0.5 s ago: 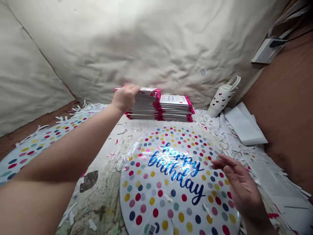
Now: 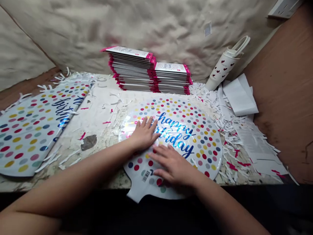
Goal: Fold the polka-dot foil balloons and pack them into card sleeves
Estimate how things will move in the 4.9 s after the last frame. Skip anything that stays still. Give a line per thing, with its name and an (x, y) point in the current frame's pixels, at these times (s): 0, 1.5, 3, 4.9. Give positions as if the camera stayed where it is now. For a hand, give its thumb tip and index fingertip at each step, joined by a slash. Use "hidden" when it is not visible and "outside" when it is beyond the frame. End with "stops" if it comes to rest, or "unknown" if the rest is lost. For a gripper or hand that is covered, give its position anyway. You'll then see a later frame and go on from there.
polka-dot foil birthday balloon: (171, 145) (167, 142) (168, 119) (143, 122)
left hand: (159, 132)/(158, 120) (163, 179)/(156, 176) (137, 121)/(137, 114) (152, 160)/(154, 154)
right hand: (159, 171)/(153, 156) (171, 185)/(166, 177) (201, 116)/(203, 122) (138, 141)/(128, 128)

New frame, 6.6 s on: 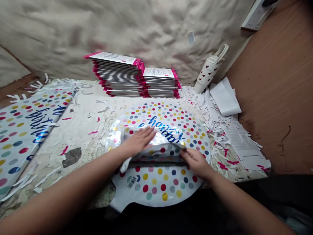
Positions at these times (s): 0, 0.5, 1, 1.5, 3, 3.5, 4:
polka-dot foil birthday balloon: (153, 146) (151, 142) (153, 149) (156, 173) hidden hidden hidden
white and pink card sleeve: (246, 149) (246, 149) (246, 149) (246, 149) (244, 139) (242, 99) (165, 144)
left hand: (153, 145)/(156, 133) (157, 175)/(156, 152) (149, 165)/(150, 147) (143, 179)/(155, 164) unknown
right hand: (180, 152)/(180, 160) (176, 136)/(177, 139) (168, 170)/(161, 165) (169, 174)/(156, 174) (240, 154)/(240, 147) (257, 136)/(250, 124) (178, 161)/(169, 159)

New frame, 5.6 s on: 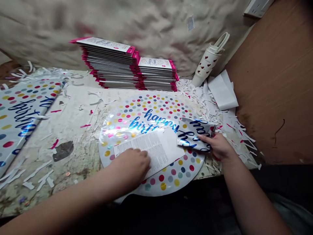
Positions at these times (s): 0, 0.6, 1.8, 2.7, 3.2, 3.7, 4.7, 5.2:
polka-dot foil birthday balloon: (196, 135) (185, 146) hidden hidden hidden hidden hidden hidden
white and pink card sleeve: (152, 151) (146, 167) (146, 166) (147, 158) (161, 133) (148, 160) (149, 173) (154, 169)
left hand: (151, 162)/(151, 163) (170, 153)/(168, 150) (165, 149)/(166, 151) (163, 137)/(163, 138) (151, 150)/(143, 113) (135, 132)/(143, 124) (142, 130)/(146, 132) (143, 146)/(148, 139)
right hand: (198, 136)/(197, 131) (187, 145)/(184, 140) (170, 139)/(170, 134) (175, 137)/(175, 127) (166, 142)/(170, 120) (166, 126)/(162, 125) (157, 133)/(149, 132) (163, 133)/(161, 131)

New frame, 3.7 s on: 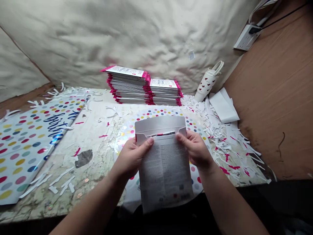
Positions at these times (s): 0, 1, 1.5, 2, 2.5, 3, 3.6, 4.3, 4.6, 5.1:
white and pink card sleeve: (164, 164) (162, 178) (167, 175) (170, 173) (173, 178) (174, 177) (171, 173) (166, 138) (162, 141) (152, 153)
left hand: (154, 140)/(158, 134) (156, 139)/(159, 142) (158, 153)/(160, 147) (161, 154)/(165, 151) (164, 156)/(166, 162) (164, 156)/(166, 162) (160, 154)/(158, 164) (159, 151)/(147, 124) (158, 152)/(151, 127) (144, 180)/(155, 172)
right hand: (178, 136)/(174, 135) (170, 142)/(163, 141) (174, 142)/(171, 141) (163, 154)/(160, 155) (166, 152)/(164, 155) (170, 151)/(166, 152) (194, 141)/(193, 144) (176, 141)/(179, 131) (172, 145)/(174, 134) (174, 172)/(165, 168)

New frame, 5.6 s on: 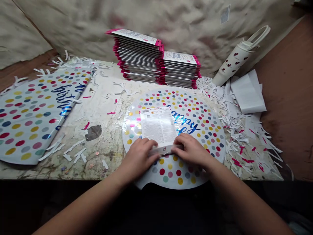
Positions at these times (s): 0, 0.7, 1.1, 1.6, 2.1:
white and pink card sleeve: (158, 131) (159, 132) (158, 136) (170, 134) (197, 129)
left hand: (158, 155)/(157, 150) (144, 148)/(140, 145) (156, 155)/(157, 160) (160, 150)/(160, 155) (167, 142)/(176, 125)
right hand: (174, 150)/(175, 150) (170, 159)/(165, 146) (169, 161)/(161, 152) (169, 163)/(164, 147) (222, 155)/(224, 134)

